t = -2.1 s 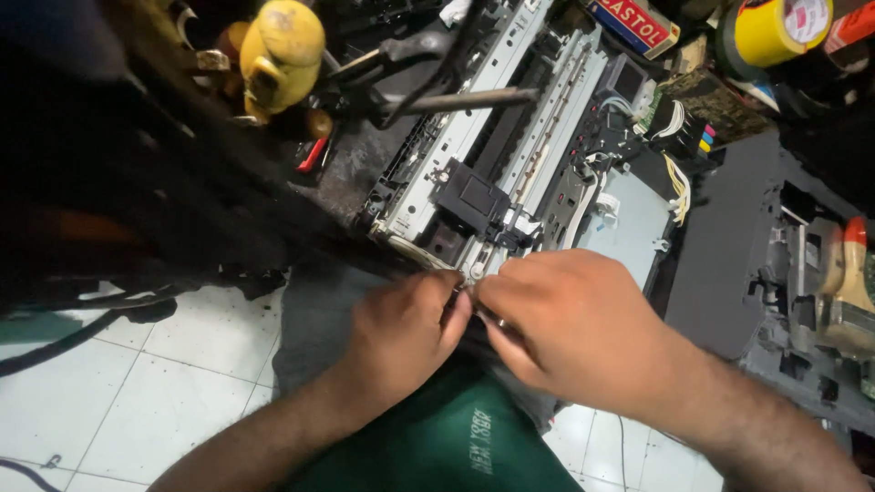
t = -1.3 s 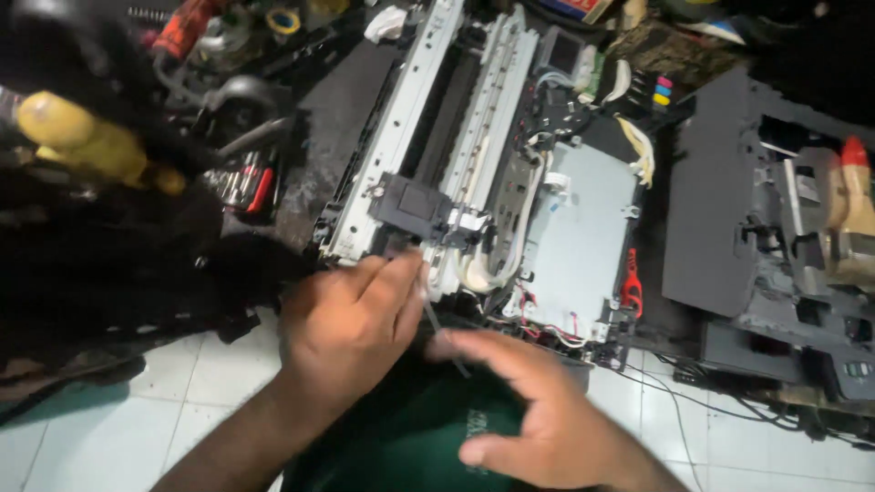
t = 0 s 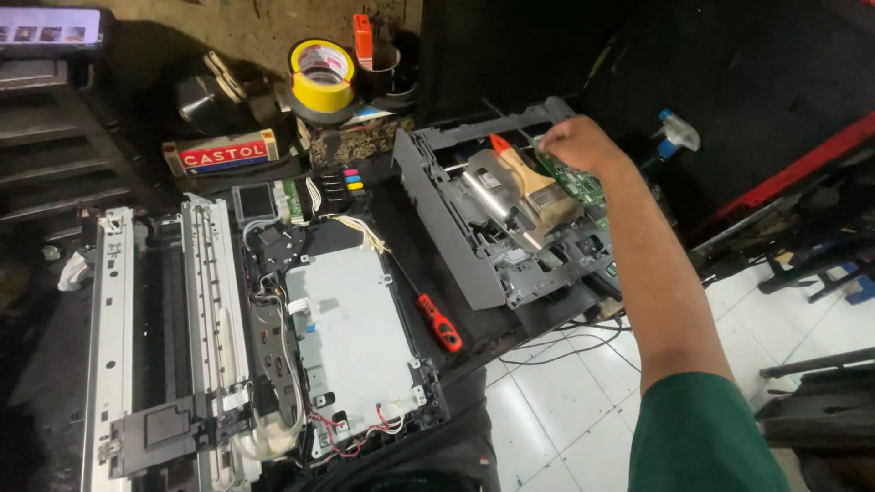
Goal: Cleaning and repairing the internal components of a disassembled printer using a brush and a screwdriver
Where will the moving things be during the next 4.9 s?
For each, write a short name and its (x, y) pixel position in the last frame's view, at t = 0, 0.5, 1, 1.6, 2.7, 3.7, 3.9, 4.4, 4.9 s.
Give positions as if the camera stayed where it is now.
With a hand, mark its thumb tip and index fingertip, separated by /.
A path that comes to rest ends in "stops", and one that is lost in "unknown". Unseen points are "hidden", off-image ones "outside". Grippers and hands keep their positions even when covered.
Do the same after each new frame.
thin metal strip: (526, 138) (455, 168) stops
right hand: (541, 149)/(538, 146) (537, 150)/(534, 150) (522, 232)/(513, 208) (395, 311)/(397, 294) (406, 325)/(399, 297) (404, 337)/(400, 299) (391, 349)/(386, 312) (257, 403)/(239, 403) (260, 393)/(255, 391)

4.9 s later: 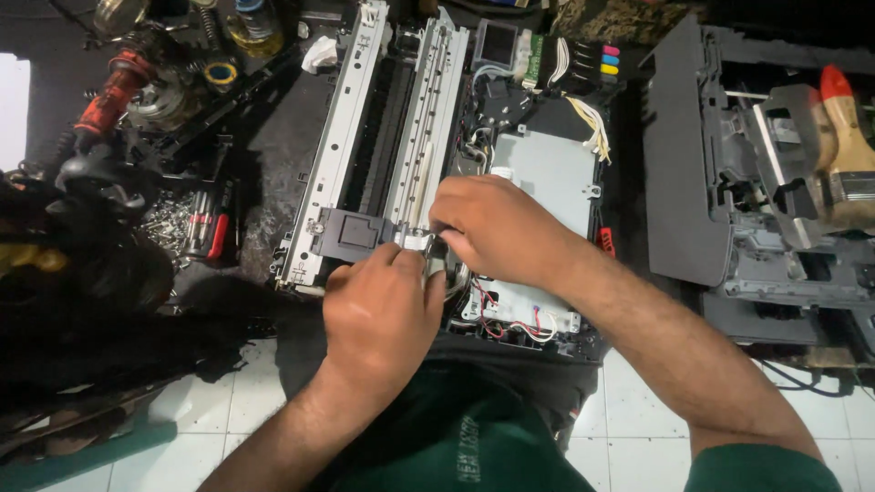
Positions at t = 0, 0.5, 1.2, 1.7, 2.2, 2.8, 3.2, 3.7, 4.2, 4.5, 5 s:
left hand: (443, 276)/(416, 279) (441, 277)/(418, 283) (421, 268)/(415, 281) (424, 261)/(417, 275) (428, 265)/(417, 275) (417, 262)/(414, 281) (417, 261)/(416, 283) (440, 286)/(415, 294) (282, 281)/(287, 241) (270, 356)/(248, 317) (292, 334)/(241, 273)
right hand: (444, 235)/(441, 230) (450, 239)/(448, 233) (444, 246)/(438, 233) (443, 240)/(446, 236) (454, 237)/(444, 239) (419, 234)/(434, 245) (414, 245)/(434, 245) (437, 226)/(438, 251) (487, 250)/(486, 236) (608, 293)/(614, 278) (611, 370)/(619, 274)

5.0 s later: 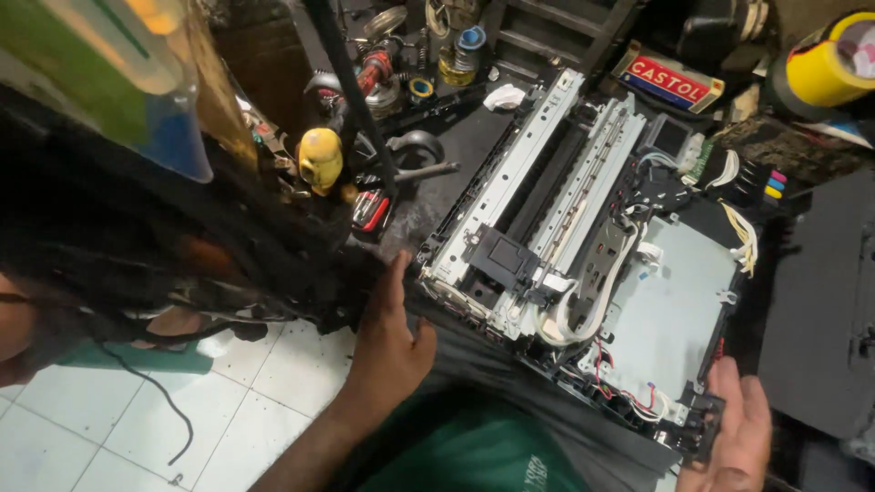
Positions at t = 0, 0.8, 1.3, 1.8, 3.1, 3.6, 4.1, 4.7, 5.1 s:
red and black multi-bit screwdriver: (370, 208) (370, 180) (378, 198) hidden (760, 431) outside outside outside outside
crumpled white tissue: (505, 97) (505, 97) (505, 97) (505, 97) (505, 97) (528, 84) (518, 79) (448, 120) (448, 120)
long black plastic panel: (435, 113) (435, 113) (435, 113) (458, 151) (473, 142) stops
left hand: (421, 323)/(403, 255) (393, 191)/(385, 196) (395, 220)/(400, 217) (396, 226)/(394, 231) (740, 477)/(801, 485) (517, 83)/(510, 81) (491, 73)/(490, 75) (501, 250)/(516, 218) (510, 306)/(536, 262)
right hand: (740, 472)/(752, 382) (750, 464)/(774, 396) (788, 432)/(789, 403) (753, 427)/(770, 389) outside outside outside outside outside/(793, 445)

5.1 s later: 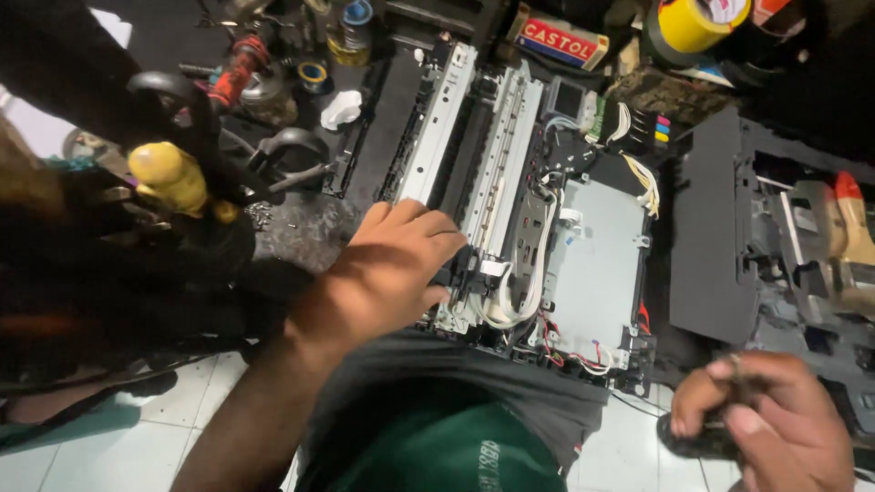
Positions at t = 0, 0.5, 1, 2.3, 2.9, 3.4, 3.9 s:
red and black multi-bit screwdriver: (708, 424) (581, 316) (534, 310) (518, 294) (512, 288) (559, 273) (563, 277)
left hand: (443, 297)/(460, 247) (447, 293)/(451, 253) (443, 302)/(459, 256) (439, 280)/(450, 266) (438, 289)/(449, 263) stops
right hand: (733, 409)/(708, 370) (571, 333)/(555, 309) (541, 319)/(562, 334) (532, 310)/(514, 297) (532, 303)/(516, 286) (549, 280)/(532, 276) (556, 286)/(531, 271)

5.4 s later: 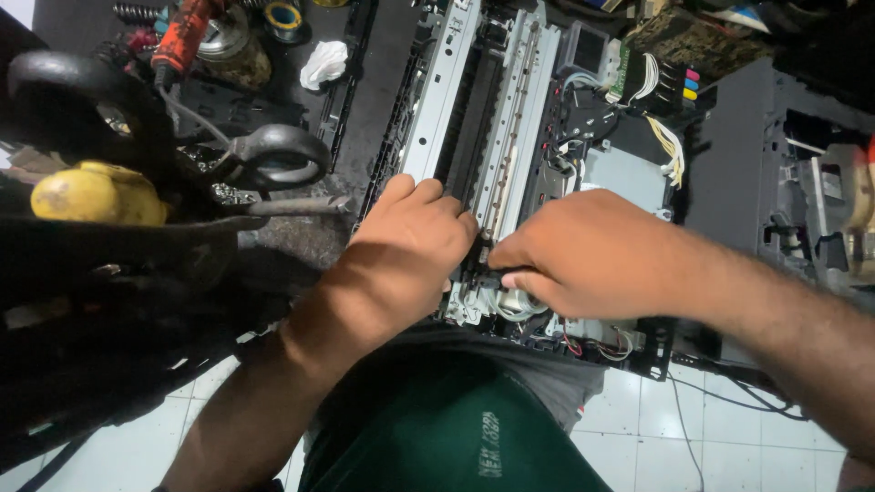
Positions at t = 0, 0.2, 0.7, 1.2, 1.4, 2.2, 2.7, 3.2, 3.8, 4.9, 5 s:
red and black multi-bit screwdriver: (509, 271) (508, 258) (517, 263) (506, 267) (489, 274) (518, 219) (575, 280) (544, 281) (539, 277) (561, 247) (559, 245)
left hand: (429, 252)/(450, 250) (431, 263)/(453, 253) (433, 270)/(454, 249) (435, 265)/(455, 253) (438, 261)/(451, 256) (438, 258)/(457, 250) (435, 258)/(452, 252) (430, 256)/(452, 251) (435, 248)/(454, 249) (445, 265)/(461, 236) (449, 273)/(462, 233)
right hand: (512, 279)/(527, 285) (502, 274)/(540, 273) (509, 275)/(547, 284) (507, 277)/(531, 286) (511, 272)/(525, 279) (504, 256)/(539, 249) (565, 295)/(550, 282) (559, 296)/(535, 276) (556, 290)/(543, 283) (555, 251)/(533, 249) (554, 250)/(531, 245)

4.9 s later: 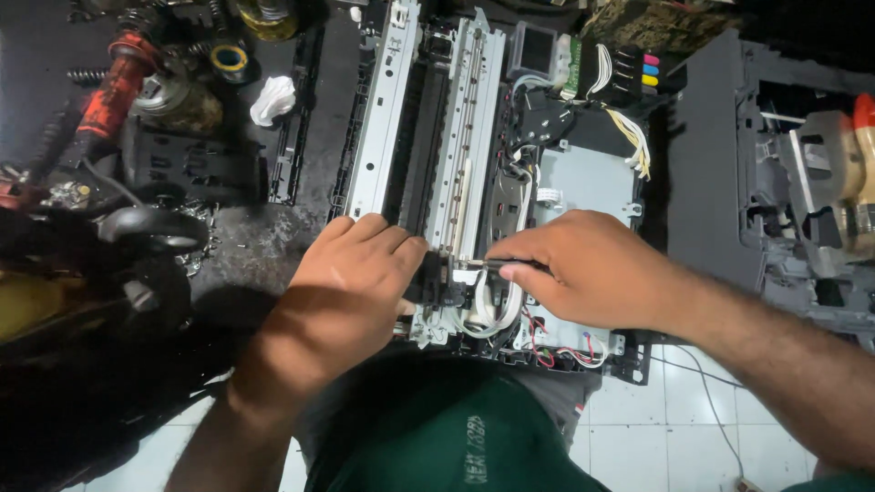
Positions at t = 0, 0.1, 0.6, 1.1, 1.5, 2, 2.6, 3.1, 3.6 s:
red and black multi-bit screwdriver: (513, 264) (511, 262) (496, 262) (542, 269) (470, 272) (496, 268) (518, 267) (807, 425) (846, 484)
black printhead carriage cover: (427, 273) (427, 272) (424, 273) (421, 273) (421, 278) (424, 276) (421, 274) (553, 267) outside
left hand: (401, 292)/(412, 262) (407, 299)/(414, 259) (409, 306)/(411, 258) (403, 295)/(408, 264) (406, 294)/(407, 266) (416, 298)/(417, 248) (412, 306)/(428, 244) (561, 318)/(603, 228) (863, 186)/outside
right hand: (504, 270)/(488, 268) (504, 269)/(485, 263) (494, 268)/(482, 271) (500, 292)/(475, 262) (485, 282)/(487, 280) (503, 282)/(505, 283) (516, 282)/(503, 252) (856, 410)/(829, 378) (871, 465)/(848, 442)

